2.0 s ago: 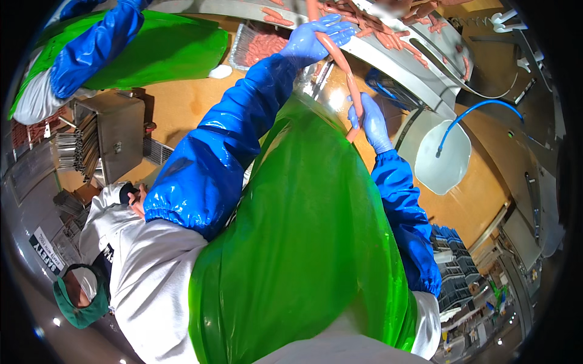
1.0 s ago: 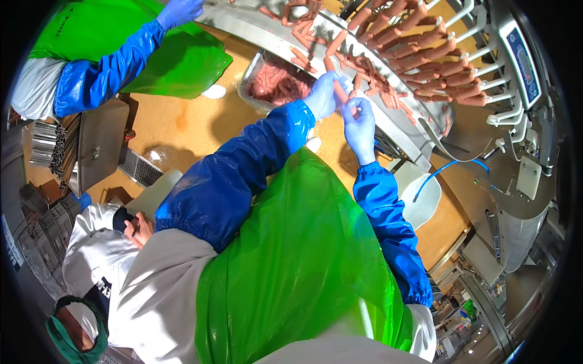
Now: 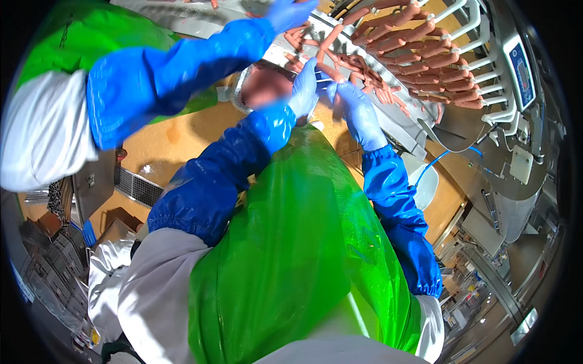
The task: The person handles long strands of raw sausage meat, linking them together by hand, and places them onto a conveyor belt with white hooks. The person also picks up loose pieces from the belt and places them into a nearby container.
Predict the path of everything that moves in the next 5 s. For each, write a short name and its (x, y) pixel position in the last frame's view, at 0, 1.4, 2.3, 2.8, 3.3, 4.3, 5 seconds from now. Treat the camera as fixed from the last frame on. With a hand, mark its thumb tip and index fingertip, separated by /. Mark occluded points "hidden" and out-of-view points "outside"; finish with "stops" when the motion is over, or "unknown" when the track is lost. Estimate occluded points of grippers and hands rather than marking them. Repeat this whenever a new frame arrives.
long linked sausage strand: (328, 67) (347, 25) (390, 14) (377, 29) hidden hidden hidden
curved machine hood with black handle: (515, 215) (515, 215) (515, 215) (515, 215) (515, 215) (509, 174) hidden
left hand: (317, 61)/(330, 71) (394, 38)/(399, 30) (377, 26)/(384, 30) (371, 54)/(366, 50) (391, 181)/(388, 179) (481, 192)/(480, 185) unknown
right hand: (342, 89)/(330, 96) (375, 28)/(366, 44) (383, 35)/(377, 41) (406, 148)/(401, 148) (404, 182)/(404, 180) (439, 217)/(436, 219) (515, 181)/(517, 176)

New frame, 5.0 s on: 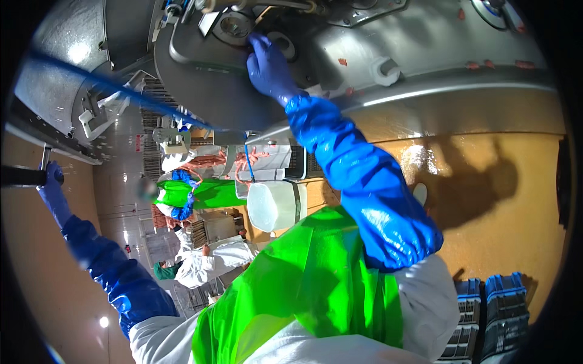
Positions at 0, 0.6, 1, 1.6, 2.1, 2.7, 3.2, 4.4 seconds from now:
curved machine hood with black handle: (59, 82) (65, 76) (143, 45) (156, 99) (166, 100) (176, 137) stops
left hand: (54, 162)/(54, 165) (60, 157)/(61, 158) (154, 161)/(147, 159) (218, 190)/(202, 191) (248, 177)/(234, 171) (301, 212)/(298, 185) (276, 241)/(279, 231) (240, 208)/(244, 205)
right hand: (252, 54)/(253, 38) (258, 61)/(262, 41) (316, 118)/(314, 104) (339, 52)/(338, 48) (361, 85)/(359, 86) (399, 172)/(402, 175) (281, 202)/(286, 202) (298, 195)/(299, 195)

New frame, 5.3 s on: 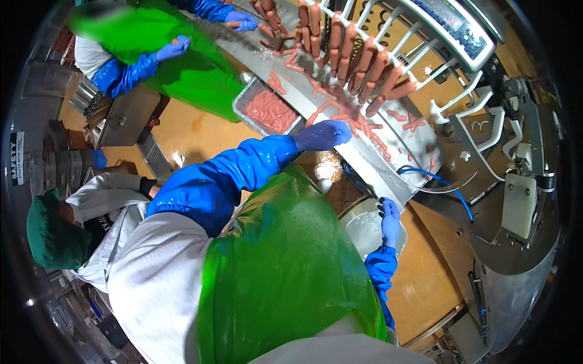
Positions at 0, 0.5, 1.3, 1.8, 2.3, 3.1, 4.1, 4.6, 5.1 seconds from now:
blue hose: (445, 180) (445, 180) (445, 180) (445, 180) (445, 187) (428, 246) (396, 174) stops
left hand: (346, 142)/(348, 140) outside (265, 91)/(267, 91) (281, 131)/(287, 125) (282, 149)/(286, 143) (308, 162)/(310, 157) (280, 114)/(282, 107) (258, 69)/(261, 74) (268, 90)/(267, 93)
right hand: (387, 202)/(382, 200) (376, 187)/(373, 185) (356, 139)/(358, 135) (356, 119)/(362, 120) (443, 188)/(444, 188) (425, 242)/(421, 242) (279, 104)/(281, 114) (264, 68)/(267, 78) (272, 91)/(276, 89)

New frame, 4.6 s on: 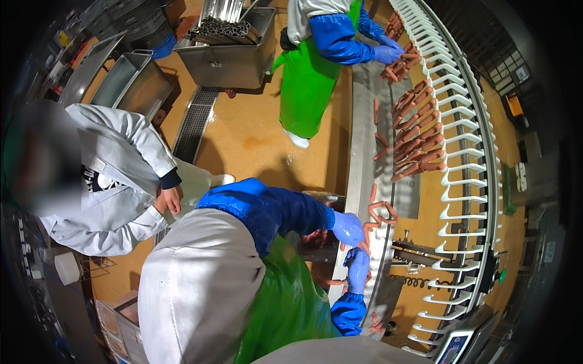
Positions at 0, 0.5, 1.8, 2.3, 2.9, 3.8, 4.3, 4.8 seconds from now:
loose sausage piece: hidden hidden hidden hidden hidden (399, 236) (347, 284) (338, 280)
left hand: (354, 244)/(351, 241) (339, 263)/(335, 258) (395, 256)/(394, 253) (368, 289)/(370, 282) (373, 282)/(375, 278) (390, 249)/(396, 243) (337, 276)/(336, 272) (342, 276)/(342, 269)
right hand: (358, 251)/(350, 258) (340, 262)/(343, 258) (360, 302)/(362, 300) (372, 283)/(368, 282) (371, 284)/(365, 289) (380, 293)/(370, 295) (365, 288)/(362, 285) (345, 278)/(337, 279)

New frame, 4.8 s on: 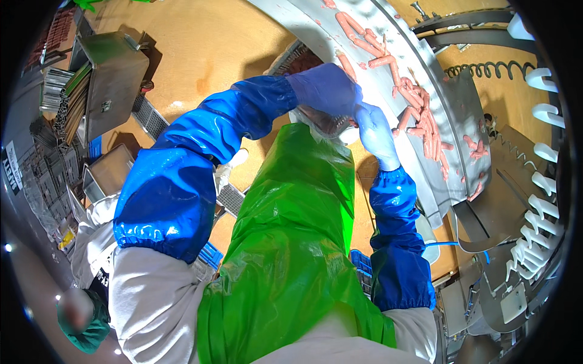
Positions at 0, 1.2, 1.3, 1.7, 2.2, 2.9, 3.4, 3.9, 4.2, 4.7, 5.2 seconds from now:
loose sausage piece: (353, 118) (329, 91) (313, 72) hidden hidden hidden hidden hidden hidden hidden hidden
loose sausage piece: (346, 64) (346, 64) (346, 64) (342, 61) (340, 78) (348, 84) (337, 84) (326, 84) (350, 36) outside outside
left hand: (353, 108)/(346, 99) (325, 90)/(330, 88) (304, 75)/(312, 77) (336, 66)/(333, 53) (336, 80)/(333, 73) (350, 93)/(349, 77) (340, 101)/(340, 92) (319, 76)/(312, 70) (337, 84)/(345, 76) outside outside
right hand: (357, 109)/(352, 117) (333, 105)/(330, 100) (330, 97)/(329, 92) (342, 62)/(350, 57) (343, 79)/(339, 81) (365, 72)/(358, 72) (358, 101)/(349, 93) (337, 109)/(337, 94) (341, 88)/(349, 56) outside (362, 18)/(368, 13)

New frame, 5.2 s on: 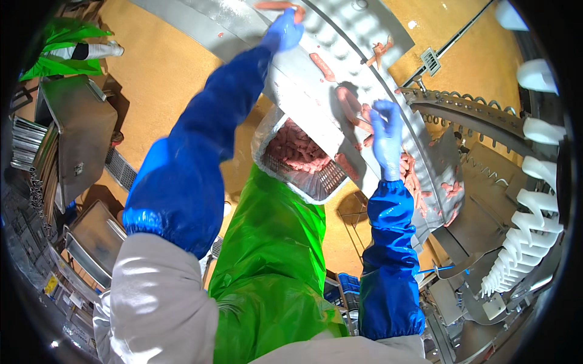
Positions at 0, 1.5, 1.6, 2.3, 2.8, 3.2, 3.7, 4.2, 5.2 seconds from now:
loose sausage piece: (293, 12) (352, 160) (357, 158) hidden hidden hidden hidden hidden hidden
short linked sausage strand: (406, 218) (406, 218) (406, 218) (411, 211) (410, 232) (448, 254) (424, 294) hidden hidden
left hand: (294, 24)/(293, 18) (345, 132)/(346, 149) (351, 126)/(349, 146) (378, 200)/(396, 182) (377, 223)/(372, 212) (412, 216)/(407, 204) (388, 261)/(392, 246) (398, 262)/(389, 252) (378, 248)/(369, 230)
right hand: (372, 110)/(377, 102) (325, 177)/(328, 164) (326, 176)/(328, 164) (376, 202)/(368, 198) (392, 201)/(387, 198) (431, 223)/(421, 224) (394, 257)/(415, 238) (401, 252)/(389, 244) (368, 208)/(364, 201)

